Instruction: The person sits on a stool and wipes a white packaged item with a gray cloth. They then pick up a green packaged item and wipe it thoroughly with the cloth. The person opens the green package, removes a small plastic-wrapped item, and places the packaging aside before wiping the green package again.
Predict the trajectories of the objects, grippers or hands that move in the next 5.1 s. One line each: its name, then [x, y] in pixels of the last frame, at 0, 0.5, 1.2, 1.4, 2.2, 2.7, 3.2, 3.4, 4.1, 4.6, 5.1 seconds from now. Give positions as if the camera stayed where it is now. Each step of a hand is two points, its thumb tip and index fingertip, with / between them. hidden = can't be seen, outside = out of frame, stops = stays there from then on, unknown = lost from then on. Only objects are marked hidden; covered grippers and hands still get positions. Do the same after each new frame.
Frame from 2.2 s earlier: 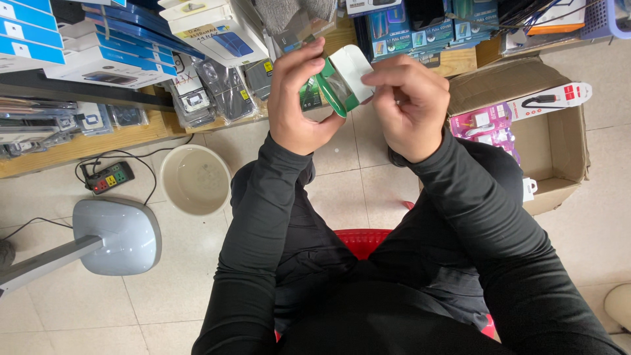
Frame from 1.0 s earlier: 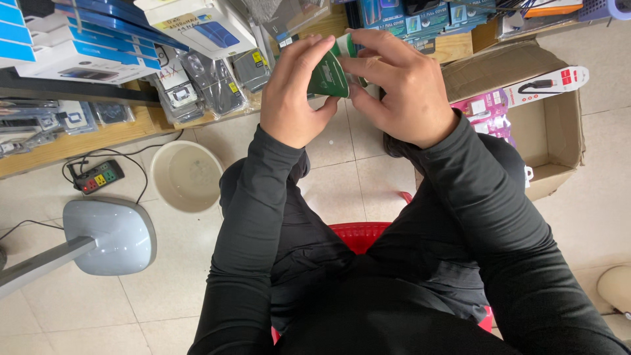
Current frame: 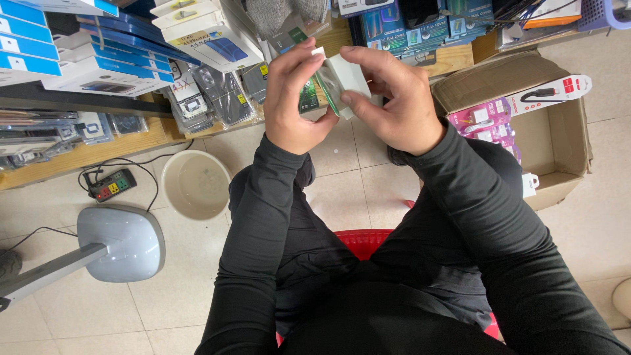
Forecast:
green cable box: [335, 83] [319, 42] [280, 12] [282, 19] [254, 22] [247, 20] [235, 56] [320, 70] [282, 46] [303, 58] [325, 74]
plastic-wrapped black cable: hidden hidden hidden hidden [360, 46] [379, 36] outside [381, 27] [341, 26] [348, 45] [360, 62]
left hand: [328, 93]/[322, 58] [291, 58]/[268, 51] [274, 26]/outside [273, 31]/[215, 7] [222, 24]/[234, 38] [218, 28]/[228, 28] [203, 39]/[227, 34] [295, 53]/[309, 28] [248, 37]/[268, 19] [276, 38]/[308, 22] [313, 45]/[337, 33]
right hand: [348, 93]/[347, 53] [375, 62]/[409, 58] [362, 67]/[352, 59] [359, 71]/[351, 52] [370, 56]/[369, 48] [392, 42]/[406, 8] [402, 33]/[416, 7] [379, 48]/[392, 14] [391, 34]/[398, 16] [371, 63]/[374, 49] [376, 63]/[361, 38]

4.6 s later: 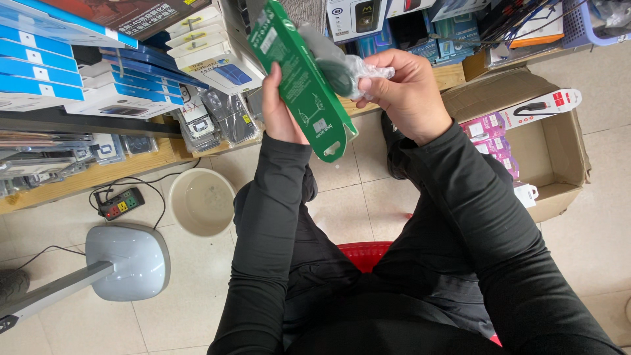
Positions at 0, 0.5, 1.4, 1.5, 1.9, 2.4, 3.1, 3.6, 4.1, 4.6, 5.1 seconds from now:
green cable box: [301, 81] [321, 94] [254, 61] [253, 60] [257, 59] [315, 50] [318, 102] [320, 104] [324, 105] stops
plastic-wrapped black cable: [340, 69] [350, 83] [350, 87] [353, 85] [356, 89] [360, 69] [340, 124] [360, 100] [364, 100] [367, 99] [349, 98]
left hand: [276, 64]/[305, 50] [310, 69]/[331, 58] [226, 69]/[241, 72] [227, 68]/[237, 69] [238, 72]/[249, 86] [302, 92]/[300, 109] [307, 114]/[304, 110] [301, 107]/[320, 101] [308, 105]/[330, 91] [322, 108]/[347, 94] [322, 111]/[338, 86]
right hand: [362, 84]/[364, 72] [365, 84]/[350, 63] [347, 90]/[339, 74] [350, 84]/[340, 71] [352, 88]/[341, 72] [366, 75]/[360, 57] [343, 122]/[333, 113] [361, 102]/[357, 81] [373, 96]/[358, 90] [357, 99]/[362, 91] [347, 94]/[345, 90]

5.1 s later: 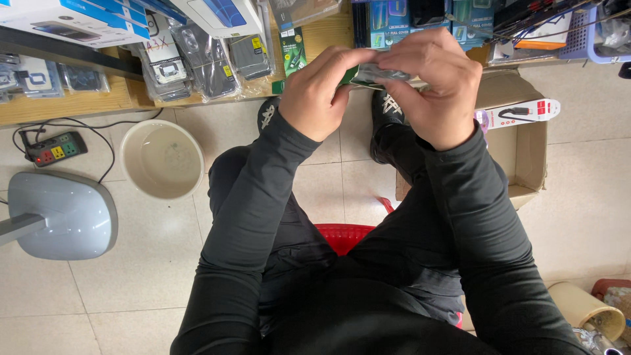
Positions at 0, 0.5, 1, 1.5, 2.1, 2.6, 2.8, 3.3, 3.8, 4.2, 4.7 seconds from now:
green cable box: [350, 77] [367, 72] [363, 83] [360, 99] [377, 107] [374, 110] [375, 107] [365, 102] [364, 130] [380, 104] [392, 99]
left hand: [339, 82]/[370, 55] [337, 80]/[375, 52] [355, 77]/[362, 38] [332, 65]/[351, 50] [349, 74]/[362, 60] [342, 73]/[351, 58] [344, 71]/[353, 65] [358, 77]/[353, 55] [363, 73]/[366, 75] [373, 90]/[388, 64] [380, 117]/[402, 69]
right hand: [380, 66]/[382, 62] [394, 90]/[371, 65] [383, 66]/[398, 44] [380, 75]/[379, 69] [385, 70]/[405, 44] [381, 73]/[398, 51] [385, 67]/[398, 41] [381, 81]/[395, 62] [369, 121]/[385, 79] [359, 127]/[402, 76] [365, 138]/[406, 90]

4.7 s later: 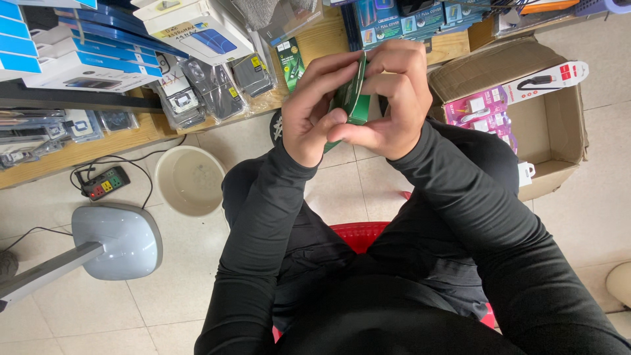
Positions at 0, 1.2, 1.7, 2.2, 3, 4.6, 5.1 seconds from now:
green cable box: [351, 99] [327, 104] [312, 71] [354, 80] [363, 188] hidden [543, 94]
left hand: [340, 117]/[358, 68] [335, 81]/[335, 49] [299, 33]/[292, 13] [356, 59]/[339, 33] [355, 157]/[335, 123] [349, 196]/[346, 177] [356, 182]/[357, 155]
right hand: [331, 139]/[365, 87] [338, 69]/[346, 53] [328, 76]/[325, 73] [370, 97]/[371, 95] [371, 174]/[372, 157] unknown

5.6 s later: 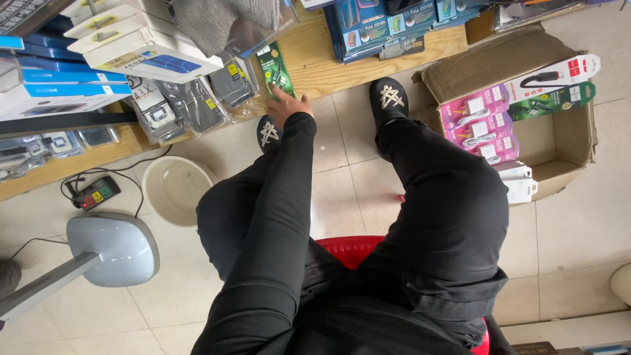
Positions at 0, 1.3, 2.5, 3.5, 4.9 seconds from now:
green cable box: [275, 71] [230, 103] [283, 151] [291, 164] [271, 135]
gray cloth: [225, 24] [225, 24] [243, 108] [252, 110] [348, 79]
left hand: [303, 96]/[272, 86] [217, 104]/[225, 68] [260, 99]/[271, 53] [264, 122]/[274, 80] [265, 163]/[265, 98]
right hand: [498, 211]/[512, 205] [253, 90]/[257, 101] [256, 181]/[251, 87] [269, 164]/[243, 84] [373, 97]/[356, 81]

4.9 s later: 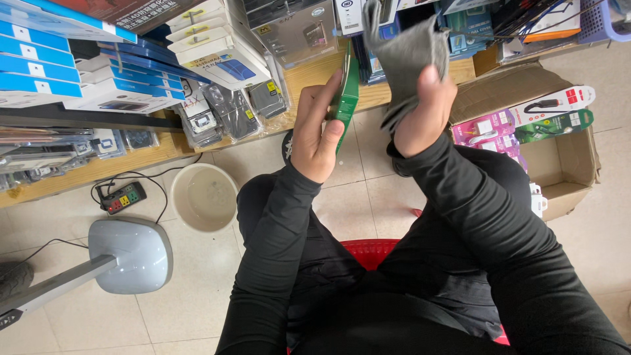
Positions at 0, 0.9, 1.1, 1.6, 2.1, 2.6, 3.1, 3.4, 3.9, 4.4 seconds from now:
green cable box: [345, 99] [351, 115] [351, 121] [352, 105] [350, 117] [352, 124] [325, 118] [340, 152] [332, 151] [313, 144]
gray cloth: [406, 61] [385, 92] [383, 99] [395, 66] [384, 87] [378, 68] [399, 38] [346, 88] [350, 81] [354, 78]
left hand: [337, 123]/[337, 76] [342, 135]/[347, 85] [347, 133]/[348, 84] [345, 126]/[347, 78] [345, 127]/[349, 79] [334, 140]/[350, 88] [306, 112]/[317, 68] [323, 116]/[337, 84] [310, 116]/[336, 81] [282, 111]/[333, 104]
right hand: [426, 73]/[408, 67] [392, 104]/[367, 95] [393, 107]/[365, 97] [409, 63]/[386, 69] [389, 100]/[363, 90] [403, 50]/[398, 76] [449, 8]/outside [375, 109]/[332, 78] [381, 106]/[344, 71] [388, 88]/[351, 55]

